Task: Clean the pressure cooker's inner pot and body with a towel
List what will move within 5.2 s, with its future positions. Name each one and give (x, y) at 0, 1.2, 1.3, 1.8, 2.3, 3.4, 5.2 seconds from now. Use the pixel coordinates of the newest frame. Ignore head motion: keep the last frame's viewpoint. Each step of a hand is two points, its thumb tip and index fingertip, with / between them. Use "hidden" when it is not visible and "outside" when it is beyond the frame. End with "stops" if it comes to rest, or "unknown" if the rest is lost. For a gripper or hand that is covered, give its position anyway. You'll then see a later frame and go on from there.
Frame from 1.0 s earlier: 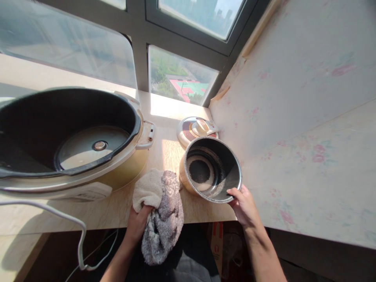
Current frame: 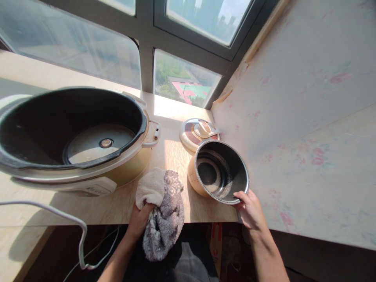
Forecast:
gold metal inner pot: (219, 172) hidden hidden (206, 181) stops
cream and grey towel: hidden (157, 203) (157, 202) (104, 170) outside (97, 119) (116, 118)
electric pressure cooker body: (79, 143) (79, 143) (79, 143) (79, 143) (79, 143) (85, 149) hidden

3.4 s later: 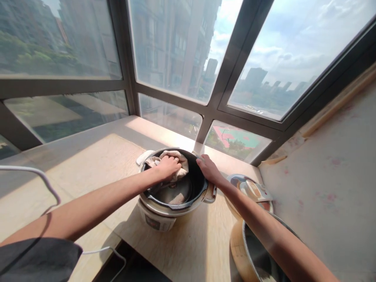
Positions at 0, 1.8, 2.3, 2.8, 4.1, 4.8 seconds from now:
cream and grey towel: (175, 164) (189, 169) (168, 160) (170, 183) (189, 173) (173, 175)
left hand: (171, 174)/(177, 169) (194, 167)/(193, 164) (169, 157)/(173, 155) (158, 186)/(166, 188) (191, 168)/(195, 162) (162, 175)/(167, 179)

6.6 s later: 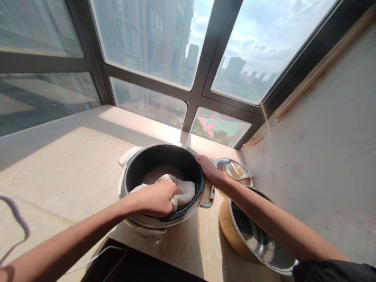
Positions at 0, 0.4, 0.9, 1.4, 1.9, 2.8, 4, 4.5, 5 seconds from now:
cream and grey towel: (179, 192) (188, 180) (163, 165) (174, 177) (187, 189) (168, 170) (162, 178) (164, 182) (175, 195)
left hand: (167, 207)/(173, 209) (187, 180)/(195, 177) (159, 168)/(161, 173) unknown

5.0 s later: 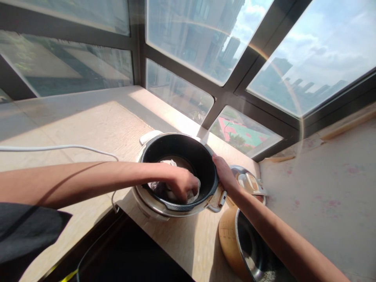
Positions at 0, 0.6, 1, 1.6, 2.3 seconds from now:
cream and grey towel: (183, 186) (168, 141) (179, 183) (209, 172) (187, 187)
left hand: (184, 201)/(191, 203) (179, 160)/(177, 163) (167, 185)/(169, 191) (215, 170)/(216, 173) (185, 198)/(175, 200)

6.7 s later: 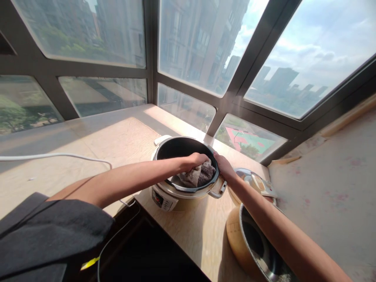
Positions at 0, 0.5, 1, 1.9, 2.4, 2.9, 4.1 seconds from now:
cream and grey towel: (198, 172) (196, 154) (157, 100) (135, 188) (140, 201) (139, 195) (142, 168)
left hand: (209, 161)/(208, 165) (200, 137)/(197, 137) (150, 86)/(142, 80) (141, 190)/(135, 178) (143, 210)/(138, 189) (148, 197)/(135, 183) (143, 172)/(139, 167)

